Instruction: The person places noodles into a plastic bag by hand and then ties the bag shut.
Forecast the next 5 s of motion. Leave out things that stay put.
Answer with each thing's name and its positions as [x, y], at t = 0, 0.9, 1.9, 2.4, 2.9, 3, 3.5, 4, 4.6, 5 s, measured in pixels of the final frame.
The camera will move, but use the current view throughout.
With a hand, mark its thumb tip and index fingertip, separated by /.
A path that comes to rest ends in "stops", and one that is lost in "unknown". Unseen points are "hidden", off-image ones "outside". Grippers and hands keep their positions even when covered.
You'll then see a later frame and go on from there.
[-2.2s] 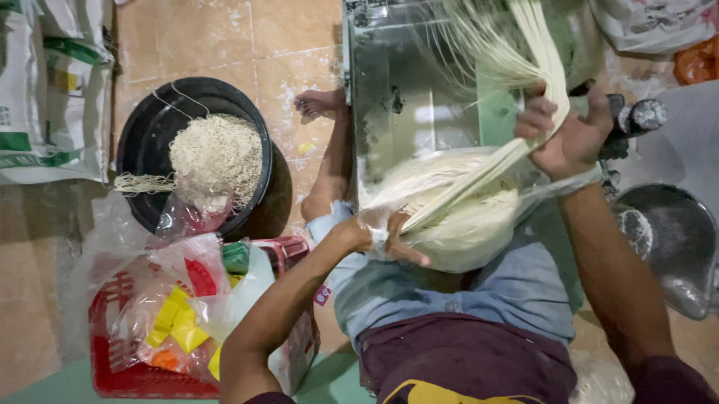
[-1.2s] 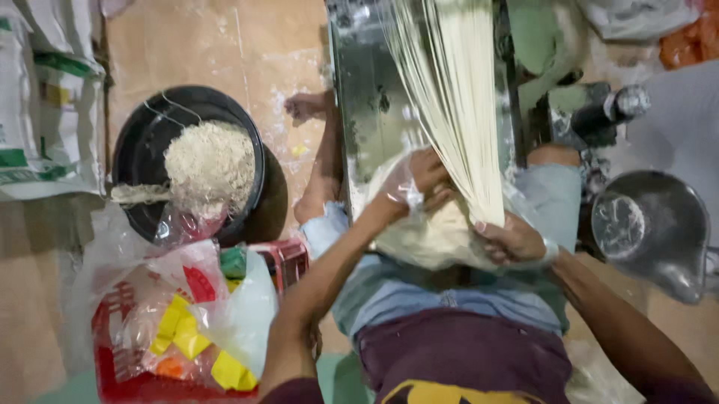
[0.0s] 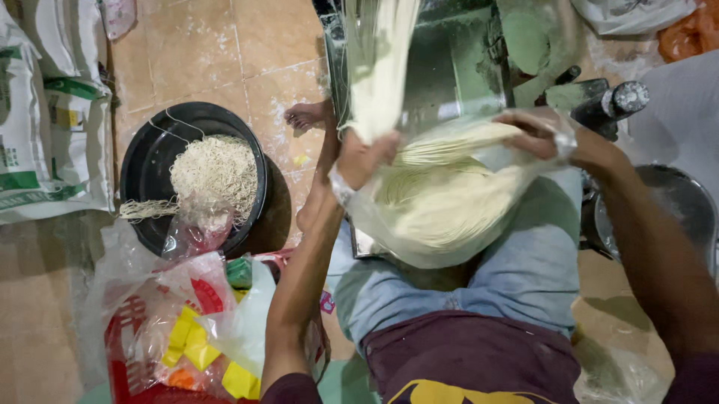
clear plastic bag of noodles: [440, 204] [427, 207] [430, 217] [426, 219] [424, 228] [422, 228] stops
bunch of long pale noodles: [380, 107] [372, 101] [491, 109] [498, 130] [438, 133] [434, 133] [428, 135] stops
left hand: [397, 146]/[391, 156] [357, 139]/[383, 129] [402, 269]/[358, 244] [389, 220]/[396, 206] [389, 221]/[395, 219] [387, 219]/[395, 219] [375, 208]/[395, 209] [372, 207]/[392, 212] [370, 210]/[390, 216] [369, 208]/[388, 217]
right hand: [512, 153]/[496, 131] [443, 85]/[402, 122] [527, 95]/[488, 114] [491, 166]/[482, 107] [442, 139]/[443, 68] [440, 135]/[441, 68] [433, 133]/[428, 70] [429, 142]/[427, 68] [430, 132]/[427, 69] [433, 129]/[427, 71]

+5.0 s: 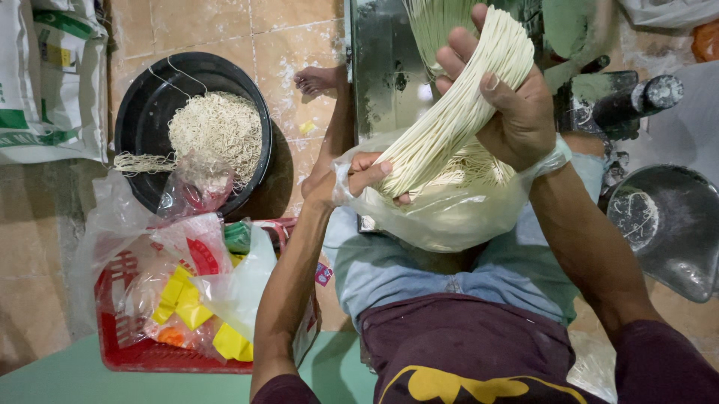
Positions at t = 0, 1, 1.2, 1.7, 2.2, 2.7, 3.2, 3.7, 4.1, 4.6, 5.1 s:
clear plastic bag of noodles: [445, 202] [445, 205] [446, 199] [459, 192] [455, 200] [449, 197] [451, 194] [464, 200] [467, 196] [481, 196] [456, 201]
bunch of long pale noodles: [467, 98] [480, 123] [433, 123] [403, 140] [403, 112] [526, 85] [512, 126] [438, 117] [428, 119] [423, 112] [467, 102]
left hand: [394, 173]/[411, 186] [391, 111]/[477, 139] [356, 53]/[424, 43] [371, 138]/[393, 109] [372, 126]/[434, 91] [398, 202]/[400, 150] [403, 140]/[450, 167] [352, 66]/[418, 42] [356, 119]/[416, 69] [351, 141]/[429, 71] [452, 157]/[494, 150]
right hand: [485, 87]/[481, 23] [494, 202]/[472, 213] [518, 236]/[486, 233] [549, 171]/[528, 149] [469, 90]/[447, 128] [630, 24]/outside [540, 154]/[504, 128] [535, 209]/[503, 218] [545, 171]/[544, 180] [569, 186]/[513, 156] [556, 23]/[412, 52]

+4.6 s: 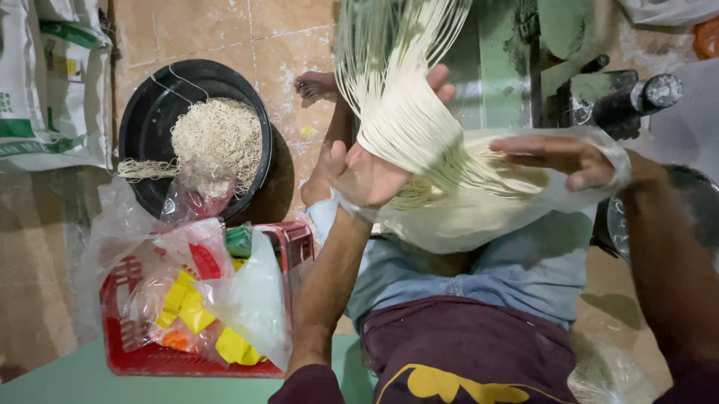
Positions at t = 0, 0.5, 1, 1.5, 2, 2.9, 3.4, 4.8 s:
clear plastic bag of noodles: [472, 200] [445, 205] [438, 206] [440, 206] [438, 208] [443, 194] [441, 210] [467, 208]
bunch of long pale noodles: [410, 118] [453, 108] [455, 112] [456, 113] [453, 115] [555, 130] [479, 134] [465, 88]
left hand: [338, 149]/[417, 77] [441, 162]/[484, 154] [448, 192]/[475, 190] [449, 193]/[471, 192] [423, 163]/[454, 163] [386, 203]/[339, 160] [426, 106]/[481, 158] [458, 127]/[477, 141]
right hand: [561, 187]/[505, 158] [536, 29]/[399, 59] [521, 45]/[412, 41] [465, 128]/[411, 40] [462, 127]/[413, 38] [636, 133]/[544, 85] [492, 227]/[454, 235] [508, 221]/[513, 232]

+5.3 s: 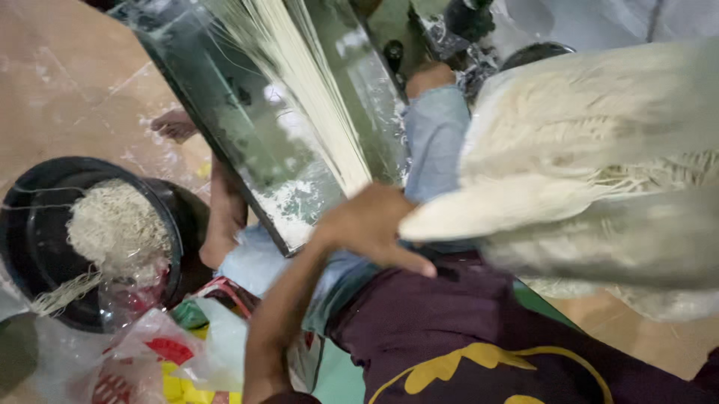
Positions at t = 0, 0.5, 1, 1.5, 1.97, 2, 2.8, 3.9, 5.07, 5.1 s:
clear plastic bag of noodles: [507, 149] [604, 108] [579, 98] [570, 85] stops
bunch of long pale noodles: [348, 168] [392, 174] [385, 150] [391, 136] [396, 146] [397, 145] [404, 153] [387, 175] [373, 168] [371, 168]
left hand: [431, 282]/[414, 249] [492, 260]/[486, 235] [477, 229]/[473, 212] [492, 193]/[488, 176] [361, 179]/[342, 140] [373, 176]/[344, 129] [459, 213]/[393, 102] [530, 168]/[522, 164] [580, 214]/[548, 224] [584, 240]/[551, 246]

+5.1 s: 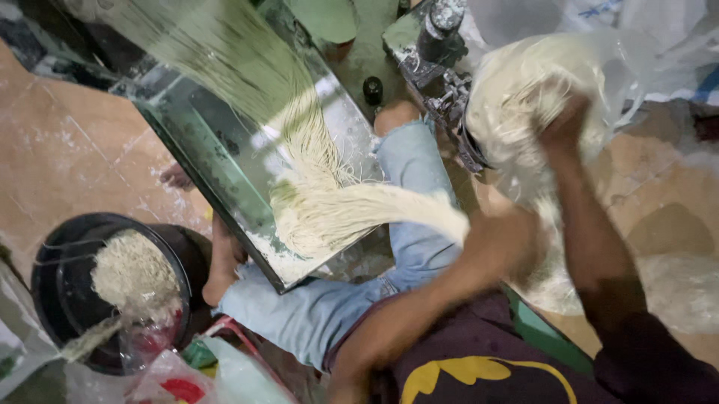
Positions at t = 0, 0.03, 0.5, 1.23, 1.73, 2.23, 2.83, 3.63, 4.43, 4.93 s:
clear plastic bag of noodles: [537, 103] [537, 103] [537, 103] [565, 111] [571, 145] [310, 284] [295, 261] [293, 254] [263, 283] [279, 271]
bunch of long pale noodles: [348, 202] [347, 201] [280, 150] stops
left hand: [552, 238]/[526, 246] [559, 264]/[531, 269] [480, 125]/[461, 85] [618, 23]/[595, 28] [525, 82]/[522, 127] outside [232, 359]/[137, 338] [285, 336]/[285, 320] [269, 303]/[275, 288] [279, 294]/[278, 284]
right hand: [545, 92]/[563, 90] [560, 77]/[590, 68] [594, 156]/[605, 142] [548, 235]/[553, 203] [702, 163]/[687, 146] [525, 255]/[452, 221] [317, 371]/[266, 325] [285, 269]/[295, 256] [296, 328]/[303, 314] [296, 310]/[269, 307]

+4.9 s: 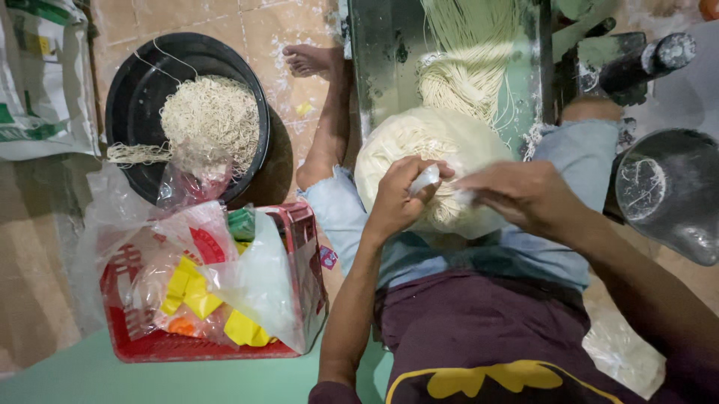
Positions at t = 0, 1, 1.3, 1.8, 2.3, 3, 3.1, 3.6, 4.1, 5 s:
clear plastic bag of noodles: [433, 171] [430, 168] [426, 168] [427, 172] [426, 176] [435, 166] [438, 165] [451, 170] [453, 172] outside
left hand: [447, 186]/[446, 178] [446, 203]/[445, 193] [442, 210]/[438, 208] [377, 197]/[358, 211] [416, 182]/[400, 150] [433, 184]/[402, 185] [430, 184]/[400, 186] [444, 191]/[432, 187] [407, 198]/[404, 204] [349, 211]/[348, 209]
right hand: [475, 204]/[458, 185] [437, 192]/[452, 203] [435, 194]/[456, 203] [481, 191]/[478, 180] [437, 198]/[428, 168] [435, 188]/[430, 181] [436, 193]/[434, 186] [437, 185]/[441, 192] [417, 198]/[422, 169] outside

